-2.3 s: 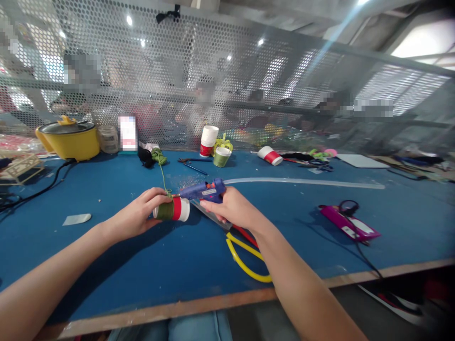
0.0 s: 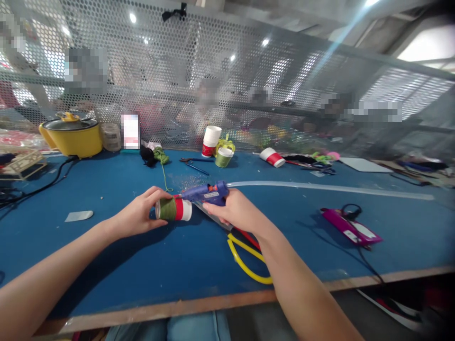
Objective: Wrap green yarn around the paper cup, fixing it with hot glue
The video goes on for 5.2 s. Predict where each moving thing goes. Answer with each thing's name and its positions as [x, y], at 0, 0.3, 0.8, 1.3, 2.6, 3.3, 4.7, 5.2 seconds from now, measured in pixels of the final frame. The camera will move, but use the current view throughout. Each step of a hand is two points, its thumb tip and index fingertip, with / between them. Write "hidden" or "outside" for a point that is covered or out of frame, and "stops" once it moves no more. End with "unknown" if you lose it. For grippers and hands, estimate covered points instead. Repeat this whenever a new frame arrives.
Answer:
paper cup partly wrapped in green yarn: [174, 209] [173, 208] [174, 210] [176, 211] [179, 213] [181, 215] stops
blue hot glue gun: [208, 193] [208, 195] [206, 194] [203, 191] [208, 179] stops
green yarn strand: [164, 174] [164, 174] [164, 174] [164, 174] [164, 174] [173, 175] [169, 180] [167, 180]
left hand: [165, 220]/[172, 201] [166, 219]/[170, 200] [166, 220]/[172, 201] [166, 222]/[175, 204] [167, 225]/[180, 208] [171, 227]/[179, 203] [171, 223]/[183, 205] [177, 229]/[182, 202]
right hand: [205, 204]/[217, 214] [205, 206]/[217, 215] [204, 205]/[217, 216] [202, 202]/[215, 215] [179, 178]/[180, 197] [181, 183]/[183, 186] [179, 192]/[180, 197] [181, 194]/[182, 198]

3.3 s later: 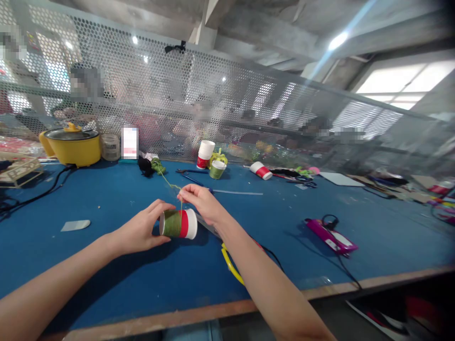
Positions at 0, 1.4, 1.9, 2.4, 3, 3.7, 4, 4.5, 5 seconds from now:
left hand: [168, 236]/[176, 212] [168, 232]/[180, 214] [174, 238]/[179, 211] [173, 229]/[178, 212] [173, 229]/[177, 211] [170, 237]/[183, 212] [169, 241]/[182, 214] [166, 232]/[176, 211] [163, 227]/[174, 208]
right hand: [179, 193]/[180, 196] [176, 202]/[177, 206] [178, 203]/[179, 207] [177, 204]/[178, 208] [178, 204]/[178, 209] [174, 204]/[175, 207] [166, 202]/[168, 204] [202, 189]/[205, 194] [207, 200]/[207, 198]

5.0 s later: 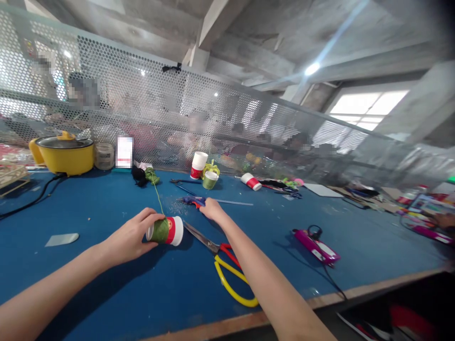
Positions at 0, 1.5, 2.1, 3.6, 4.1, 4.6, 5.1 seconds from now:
blue hot glue gun: [197, 202] [197, 209] [197, 207] [192, 210] [192, 210] [193, 212] [193, 213]
right hand: [199, 211]/[200, 209] [189, 223]/[194, 228] [188, 221]/[197, 229] [187, 221]/[198, 232] [187, 222]/[197, 232] [188, 223]/[198, 232] [189, 226]/[199, 235]

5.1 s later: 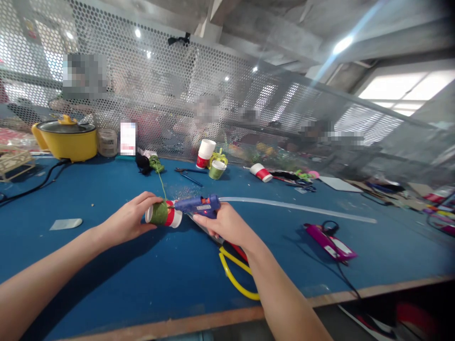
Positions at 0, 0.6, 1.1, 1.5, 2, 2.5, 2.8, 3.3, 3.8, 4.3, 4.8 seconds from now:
paper cup partly wrapped in green yarn: [164, 214] [164, 215] [166, 216] [166, 216] [165, 217] [163, 215] [164, 216] [167, 217] [166, 216] [168, 217] [171, 220]
blue hot glue gun: [200, 205] [200, 205] [200, 202] [201, 203] [201, 205] [201, 207] [201, 206] [200, 202] [204, 186] [198, 192] [204, 193]
left hand: [155, 221]/[164, 202] [155, 222]/[165, 203] [154, 222]/[166, 207] [154, 221]/[166, 206] [153, 222]/[166, 205] [154, 222]/[164, 204] [154, 223]/[165, 205] [154, 223]/[166, 207] [152, 224]/[167, 207] [153, 226]/[168, 209] [154, 224]/[172, 210]
right hand: [194, 217]/[204, 226] [195, 216]/[206, 227] [194, 213]/[201, 220] [195, 214]/[203, 221] [196, 216]/[205, 225] [195, 220]/[206, 229] [196, 217]/[207, 228] [194, 212]/[205, 222] [201, 193]/[203, 198] [199, 193]/[203, 197] [157, 196]/[160, 205]

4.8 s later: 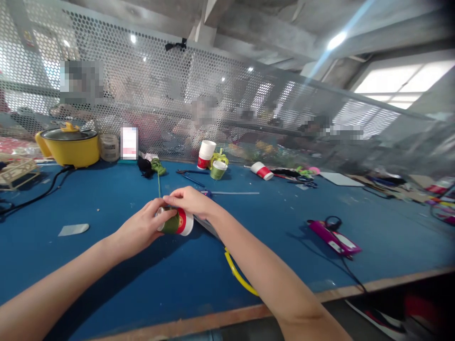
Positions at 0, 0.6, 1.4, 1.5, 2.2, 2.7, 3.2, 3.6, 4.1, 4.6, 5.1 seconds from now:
blue hot glue gun: [205, 194] [205, 194] [205, 194] [205, 194] [205, 194] [205, 194] [205, 194] [203, 195] [208, 180] [209, 193] [207, 203]
left hand: [160, 227]/[177, 213] [162, 227]/[175, 205] [164, 227]/[174, 210] [164, 226]/[174, 210] [169, 228]/[175, 206] [165, 239]/[184, 215] [162, 235]/[177, 213] [160, 234]/[174, 212] [158, 228]/[174, 211] [156, 227]/[173, 210] [165, 224]/[170, 206]
right hand: [161, 199]/[165, 208] [174, 194]/[177, 198] [173, 198]/[172, 194] [173, 198]/[172, 194] [173, 199]/[172, 195] [171, 203]/[170, 199] [194, 184]/[194, 188] [209, 207]/[209, 206] [209, 196]/[210, 194] [206, 208]/[202, 209] [199, 215]/[207, 221]

